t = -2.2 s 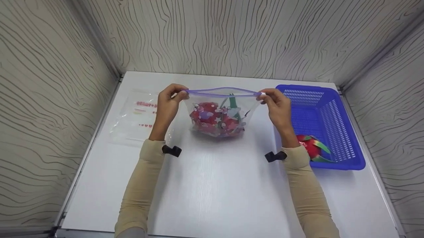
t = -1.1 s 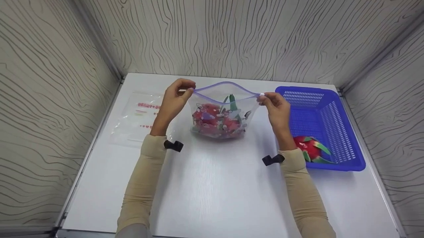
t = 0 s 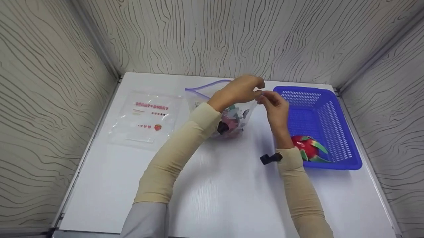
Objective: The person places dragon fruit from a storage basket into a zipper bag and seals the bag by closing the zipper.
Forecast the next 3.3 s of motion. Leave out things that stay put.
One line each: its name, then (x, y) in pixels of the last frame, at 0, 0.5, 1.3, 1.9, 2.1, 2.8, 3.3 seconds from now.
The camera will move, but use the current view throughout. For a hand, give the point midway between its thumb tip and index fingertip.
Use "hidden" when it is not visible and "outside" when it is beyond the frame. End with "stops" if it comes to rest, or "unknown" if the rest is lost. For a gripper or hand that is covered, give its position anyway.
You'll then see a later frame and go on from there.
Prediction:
left hand: (268, 96) (267, 98) (264, 98) (264, 96) (264, 97) (261, 97) (249, 95)

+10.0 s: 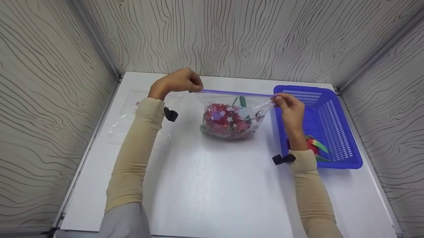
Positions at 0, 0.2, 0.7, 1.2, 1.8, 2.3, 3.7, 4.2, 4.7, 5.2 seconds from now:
purple-zip patterned bag with dragon fruit: (232, 115) (232, 116) (232, 116) (232, 117) (232, 118) (233, 117) (236, 112) (234, 112) (232, 110) (230, 104)
left hand: (207, 96) (207, 97) (210, 103) (218, 120) (222, 124) (219, 124) (222, 120) (222, 121) (222, 121) (218, 116)
right hand: (281, 101) (281, 102) (281, 103) (281, 103) (271, 115) (252, 128) (252, 129) (253, 129) (254, 124) (250, 122)

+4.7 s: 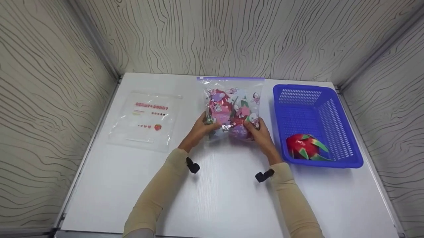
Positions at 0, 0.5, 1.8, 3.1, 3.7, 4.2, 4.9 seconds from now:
purple-zip patterned bag with dragon fruit: (231, 110) (229, 104) (226, 97) stops
left hand: (221, 121) (218, 117) (216, 108) (217, 107) (213, 110) (209, 114) (197, 110)
right hand: (254, 124) (250, 122) (250, 109) (253, 107) (254, 108) (257, 110) (251, 114)

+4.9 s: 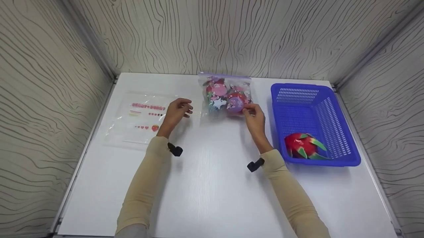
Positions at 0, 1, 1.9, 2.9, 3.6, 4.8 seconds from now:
clear pink-zip bag with strawberry print: (142, 120) (142, 120) (142, 120) (142, 120) (153, 120) (162, 124)
left hand: (195, 110) (165, 113) (142, 119) (124, 131) (125, 132) (138, 132)
right hand: (250, 113) (219, 118) (200, 128) (189, 137) (189, 138) (195, 137)

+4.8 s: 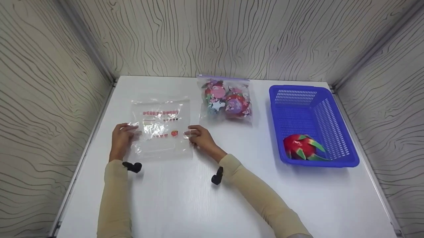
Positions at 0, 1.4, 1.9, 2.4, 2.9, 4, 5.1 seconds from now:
clear pink-zip bag with strawberry print: (161, 127) (166, 119) (170, 116) (175, 113) (181, 113) (194, 115) (204, 118)
left hand: (137, 135) (143, 119) (147, 114) (152, 110) (156, 109) (170, 103) (184, 98)
right hand: (194, 139) (203, 133) (209, 128) (210, 120) (215, 119) (229, 107) (235, 107)

